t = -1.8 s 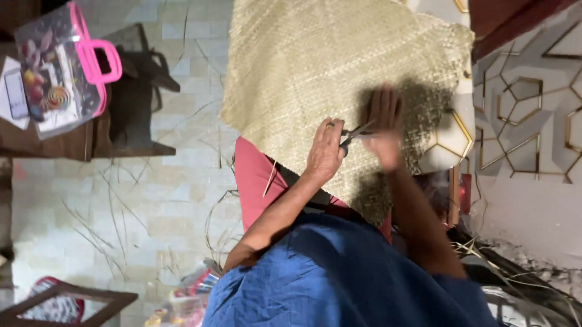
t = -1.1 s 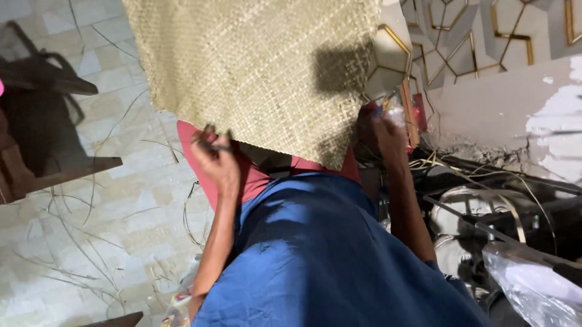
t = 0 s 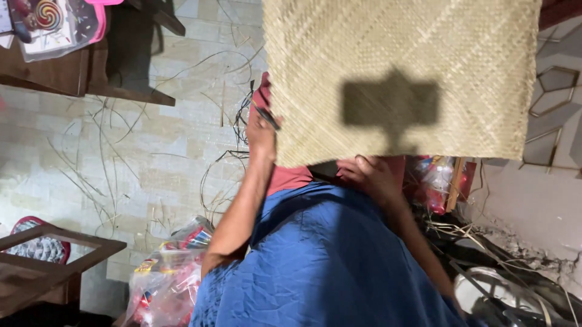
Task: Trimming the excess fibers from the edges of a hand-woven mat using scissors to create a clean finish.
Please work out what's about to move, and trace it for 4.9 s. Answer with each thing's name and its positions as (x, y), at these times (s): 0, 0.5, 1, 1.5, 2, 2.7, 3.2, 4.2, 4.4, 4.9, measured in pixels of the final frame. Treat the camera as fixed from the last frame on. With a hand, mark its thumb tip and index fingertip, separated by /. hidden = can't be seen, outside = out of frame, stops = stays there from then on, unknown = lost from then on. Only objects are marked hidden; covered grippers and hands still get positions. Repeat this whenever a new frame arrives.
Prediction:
woven straw mat: (400, 68) (407, 75) (407, 85) (430, 88) (403, 54) (405, 74) (416, 93) (415, 96) (415, 99) (415, 104)
black-handled scissors: (260, 111) (244, 88) (256, 27) (241, 112) (265, 124) (257, 113) (285, 135) (296, 135) (293, 135) (288, 136)
left hand: (285, 119)/(272, 114) (267, 82)/(253, 82) (281, 40)/(267, 31) (260, 119)/(251, 112) (285, 121)/(274, 129) (288, 117)/(274, 109) (314, 149)/(302, 132) (321, 148)/(306, 125) (318, 149)/(304, 124) (310, 155)/(302, 128)
right hand: (351, 157)/(348, 157) (379, 154)/(386, 153) (411, 169)/(414, 167) (516, 111)/(539, 105) (512, 38)/(539, 5) (338, 165)/(331, 155) (340, 156)/(346, 142) (348, 155)/(354, 148) (341, 156)/(349, 150) (336, 163)/(347, 163)

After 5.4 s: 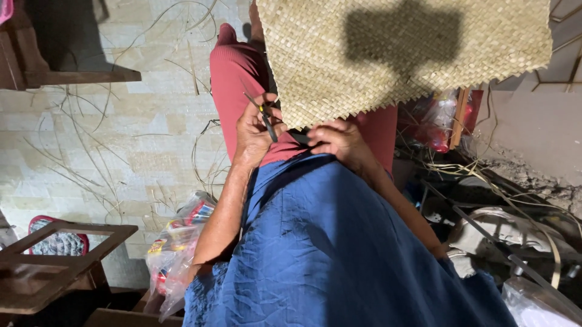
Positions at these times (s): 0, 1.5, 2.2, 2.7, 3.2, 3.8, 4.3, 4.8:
woven straw mat: (405, 45) (370, 42) (351, 39) (352, 39) (359, 41) (353, 35) (345, 39) (342, 37)
black-handled scissors: (262, 111) (230, 95) (189, 75) (189, 74) (194, 75) (188, 73) (177, 72) (170, 63)
left hand: (287, 127)/(272, 95) (254, 110)/(237, 81) (224, 91)/(201, 62) (224, 95)/(203, 63) (228, 95)/(207, 64) (225, 93)/(203, 64) (215, 91)/(192, 62) (207, 85)/(184, 53)
right hand: (314, 132)/(319, 132) (336, 104)/(337, 109) (346, 112)/(347, 109) (339, 111)/(338, 109) (320, 111)/(316, 105) (336, 115)/(328, 115) (346, 117)/(347, 117) (364, 112)/(364, 118)

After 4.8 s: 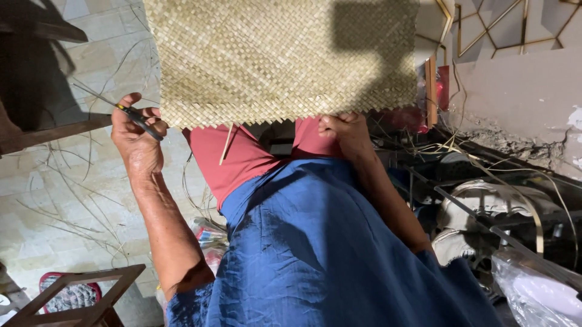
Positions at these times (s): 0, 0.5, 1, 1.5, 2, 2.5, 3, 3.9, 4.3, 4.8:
woven straw mat: (284, 50) (274, 50) (268, 54) (265, 54) (264, 57) (266, 60) (268, 63) (236, 54) (233, 59) (228, 60)
black-handled scissors: (123, 108) (130, 95) (272, 123) (277, 109) (272, 139) (273, 165) (276, 159) (244, 127) (220, 125) (216, 119)
left hand: (166, 121)/(136, 96) (147, 116)/(117, 96) (279, 131)/(267, 122) (280, 128)/(269, 114) (285, 168)/(273, 143) (274, 189)/(268, 184) (272, 180)/(268, 177) (276, 139)/(262, 131) (254, 115)/(236, 118) (248, 111)/(230, 111)
right hand: (323, 115)/(325, 121) (335, 113)/(335, 119) (315, 127)/(319, 125) (310, 126)/(311, 128) (327, 121)/(322, 127) (323, 112)/(332, 130) (322, 113)/(323, 122) (338, 121)/(341, 116) (330, 108)/(322, 117) (343, 112)/(329, 128)

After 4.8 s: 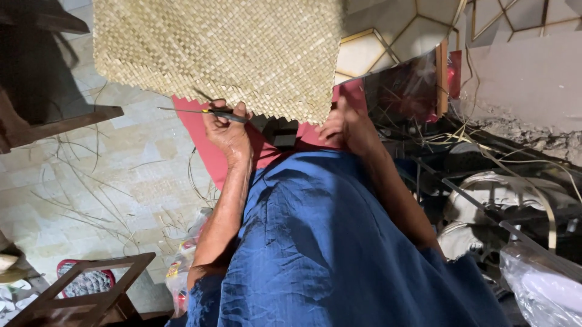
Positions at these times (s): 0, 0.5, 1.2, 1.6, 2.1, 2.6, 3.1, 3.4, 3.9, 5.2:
woven straw mat: (218, 50) (225, 48) (223, 51) (226, 45) (238, 41) (290, 41) (320, 35) (358, 37) (364, 40) (376, 37)
black-handled scissors: (209, 112) (212, 113) (212, 111) (213, 111) (227, 106) (153, 118) (172, 105) (222, 105) (217, 116) (248, 115)
left hand: (241, 103)/(223, 103) (245, 104)/(226, 105) (245, 103)/(227, 102) (247, 104)/(229, 104) (261, 103)/(245, 100) (183, 104)/(162, 108) (201, 102)/(185, 102) (247, 119)/(227, 108) (248, 126)/(230, 115) (266, 122)/(250, 107)
right hand: (339, 102)/(326, 120) (322, 129)/(324, 136) (326, 126)/(326, 126) (326, 126)/(330, 127) (318, 142)/(311, 134) (367, 109)/(361, 111) (405, 93)/(394, 104) (313, 128)/(316, 126) (290, 116)/(291, 117) (276, 132)/(276, 140)

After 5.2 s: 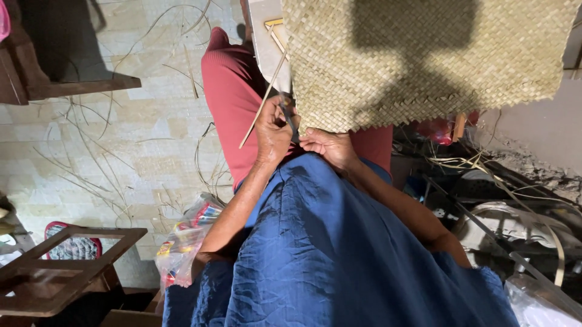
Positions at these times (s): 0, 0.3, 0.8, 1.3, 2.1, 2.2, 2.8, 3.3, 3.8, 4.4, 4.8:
woven straw mat: (427, 50) (427, 50) (428, 51) (429, 53) (431, 54) (429, 55) (428, 54) (435, 50) (450, 44) stops
black-handled scissors: (283, 106) (279, 103) (288, 109) (285, 108) (281, 108) (281, 106) (281, 110) (277, 99) (262, 73) (178, 84) (163, 70)
loose straw strip: (264, 100) (264, 100) (264, 100) (264, 100) (264, 100) (264, 100) (264, 100) (264, 100) (243, 116) hidden hidden
left hand: (299, 116)/(286, 98) (300, 115)/(285, 97) (303, 127)/(290, 104) (305, 127)/(291, 103) (302, 124)/(291, 107) (302, 122)/(292, 106) (306, 130)/(295, 107) (309, 116)/(294, 92) (278, 82)/(260, 67) (185, 75)/(173, 75) (180, 58)/(164, 60)
right hand: (307, 127)/(305, 135) (319, 120)/(316, 129) (324, 117)/(321, 125) (318, 124)/(310, 128) (311, 134)/(307, 139) (310, 138)/(307, 141) (312, 133)/(310, 138) (325, 133)/(325, 140) (381, 149)/(385, 138) (405, 124)/(409, 126) (403, 131)/(409, 129)

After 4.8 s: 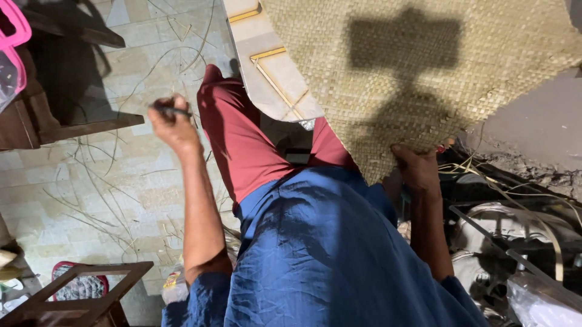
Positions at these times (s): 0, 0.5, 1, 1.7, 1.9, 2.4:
woven straw mat: (418, 62) (413, 52) (421, 61) (415, 67) (409, 63) (393, 63)
black-handled scissors: (164, 108) (364, 112) (319, 24) (282, 52) (254, 90) (356, 111)
left hand: (178, 97)/(164, 99) (363, 128)/(372, 85) (324, 42)/(313, 2) (300, 60)/(280, 35) (275, 86)/(253, 70) (343, 117)/(351, 78)
right hand: (387, 144)/(393, 141) (391, 153)/(400, 140) (395, 154)/(397, 150) (355, 123)/(354, 113) (317, 136)/(324, 99) (351, 156)/(342, 145)

